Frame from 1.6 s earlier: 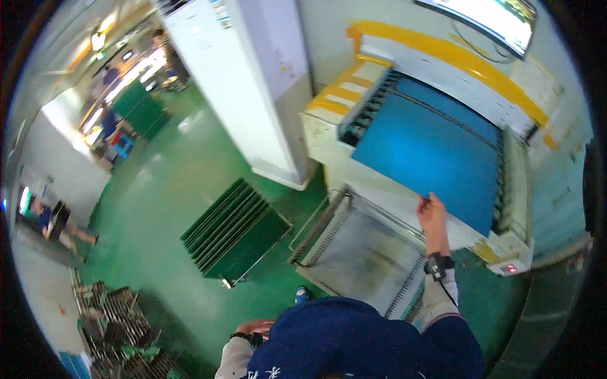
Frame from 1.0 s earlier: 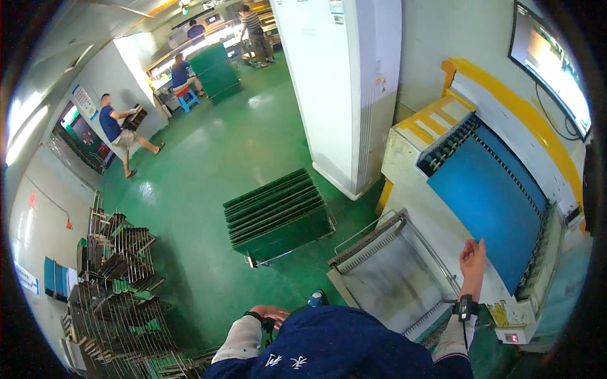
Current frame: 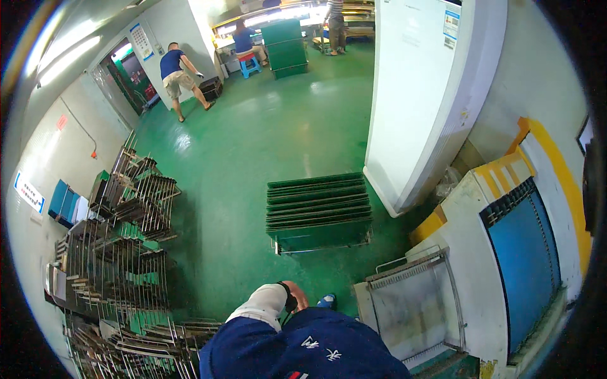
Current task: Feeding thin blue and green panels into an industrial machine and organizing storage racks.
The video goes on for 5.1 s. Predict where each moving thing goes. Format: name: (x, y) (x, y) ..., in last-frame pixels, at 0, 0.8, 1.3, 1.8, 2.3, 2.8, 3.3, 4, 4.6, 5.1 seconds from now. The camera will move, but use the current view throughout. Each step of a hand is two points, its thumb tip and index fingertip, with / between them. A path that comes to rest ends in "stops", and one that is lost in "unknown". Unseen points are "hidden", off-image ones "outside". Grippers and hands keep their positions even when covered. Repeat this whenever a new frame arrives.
empty slotted metal rack: (413, 313) (413, 313) (416, 313) (409, 325) (399, 324) (394, 321) (397, 317) (398, 311) (370, 312) (310, 300)
left hand: (302, 312)/(307, 312) (321, 291)/(320, 288) (387, 280)/(386, 267) (353, 294)/(348, 287) (346, 311)/(338, 300) (350, 311)/(343, 298) (354, 309)/(350, 298) (357, 307)/(354, 297) (334, 318)/(332, 310) (273, 316)/(269, 312)
right hand: (397, 339)/(391, 345) (386, 356)/(386, 359) (373, 369)/(373, 374) (425, 346)/(426, 348) (448, 330)/(450, 331) (447, 330)/(450, 331) (448, 328)/(451, 334) (441, 301)/(443, 307) (390, 294)/(396, 297) (337, 284)/(346, 285)

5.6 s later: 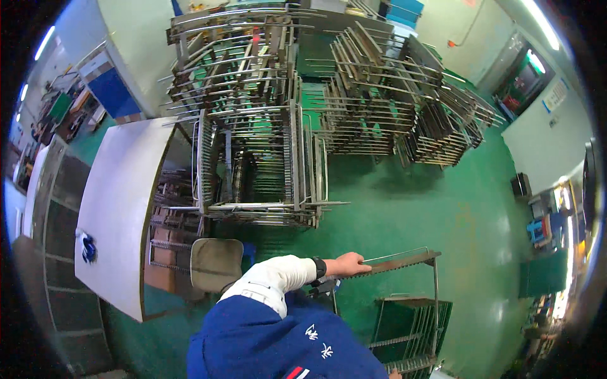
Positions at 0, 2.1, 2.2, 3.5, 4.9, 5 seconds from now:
empty slotted metal rack: (389, 313) (402, 29) (400, 28) (387, 54) (438, 85) (438, 85)
left hand: (369, 270)/(359, 268) (381, 13)/(384, 24) (379, 12)/(383, 22) (360, 31)/(356, 29) (453, 201)/(449, 201) (451, 203)/(447, 204)
right hand: (397, 361)/(394, 366) (459, 31)/(460, 34) (456, 29)/(457, 32) (431, 58)/(433, 60) (405, 290)/(404, 289) (383, 290)/(382, 289)

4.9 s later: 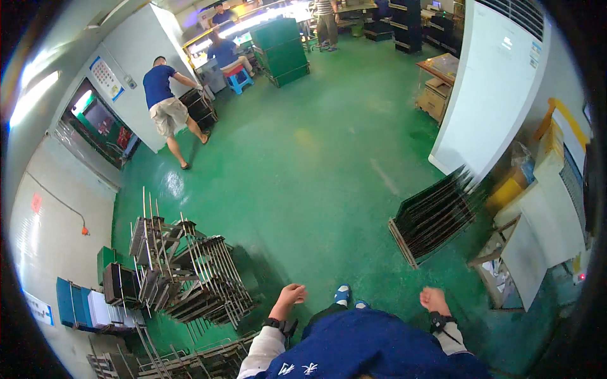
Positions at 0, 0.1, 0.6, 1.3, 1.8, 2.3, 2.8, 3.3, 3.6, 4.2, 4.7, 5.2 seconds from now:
blue plastic stool with beige cushion: hidden hidden outside outside outside outside outside outside outside (456, 378) (466, 367) (471, 337)
left hand: (303, 287)/(304, 288) (305, 284)/(306, 286) (310, 285)/(310, 288) (388, 280)/(384, 281) (429, 271)/(424, 271) (467, 263)/(464, 263) (468, 300)/(463, 299) (475, 319)/(470, 318) (475, 324)/(470, 323) (470, 326)/(465, 326) (453, 315)/(448, 317) (438, 311)/(434, 314)
right hand: (426, 289)/(426, 292) (430, 304)/(432, 308) (419, 312)/(418, 315) (447, 340)/(444, 342) (425, 353)/(422, 354) (443, 354)/(440, 356) (464, 373)/outside (473, 375)/outside outside outside (480, 362)/(484, 366) (482, 332)/(490, 329)

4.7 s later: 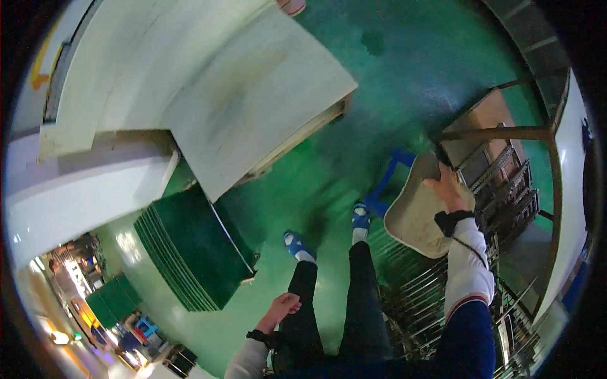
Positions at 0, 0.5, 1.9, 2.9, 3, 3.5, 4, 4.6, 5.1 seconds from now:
blue plastic stool with beige cushion: (424, 204) (366, 211) (320, 245) (306, 257) stops
left hand: (296, 298)/(298, 300) (285, 315)/(290, 316) (286, 297)/(291, 297) (279, 302)/(277, 300) (277, 300)/(275, 299) (267, 297)/(268, 298) (265, 293)/(266, 295) (271, 300)/(268, 304) (271, 300)/(268, 303)
right hand: (427, 182)/(442, 162) (362, 195)/(364, 167) (331, 228)/(332, 222) (268, 263)/(268, 257) (266, 258)/(263, 252) (261, 254)/(258, 252) (246, 246)/(243, 234) (246, 243)/(239, 230) (247, 242)/(239, 230)

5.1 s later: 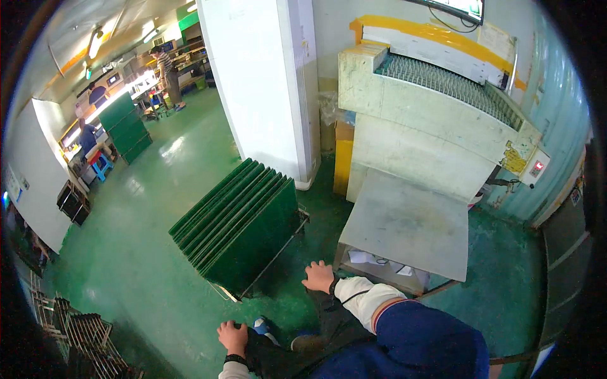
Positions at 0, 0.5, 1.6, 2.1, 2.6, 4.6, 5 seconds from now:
metal rack of green panels: (239, 227) (239, 227) (239, 227) (233, 222) (246, 226) (270, 258) (272, 269)
left hand: (243, 326)/(233, 324) (243, 327)/(234, 325) (242, 324)/(236, 326) (224, 297)/(224, 300) (229, 293)/(226, 298) (291, 333)/(292, 335) (287, 342)/(286, 346)
right hand: (305, 283)/(311, 272) (258, 240)/(252, 223) (268, 292)/(267, 285) (309, 275)/(309, 271) (319, 271)/(318, 268) (320, 267)/(322, 264) (316, 267)/(318, 261)

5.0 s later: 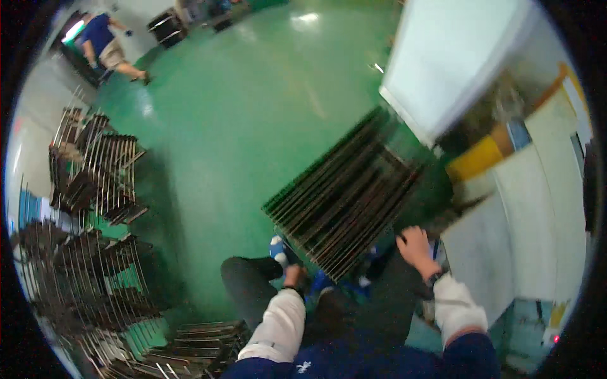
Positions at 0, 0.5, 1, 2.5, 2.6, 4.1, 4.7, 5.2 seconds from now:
green panel: hidden (380, 215) (376, 210) (452, 224) (454, 228) hidden hidden hidden
left hand: (305, 270)/(300, 272) (249, 240)/(247, 236) (258, 253)/(250, 246) (274, 245)/(266, 238) (274, 246)/(266, 239) (261, 250)/(249, 235) stops
right hand: (398, 238)/(402, 232) (399, 209)/(397, 214) (395, 198)/(398, 200) (491, 191)/(487, 187) (505, 195)/(501, 190) unknown

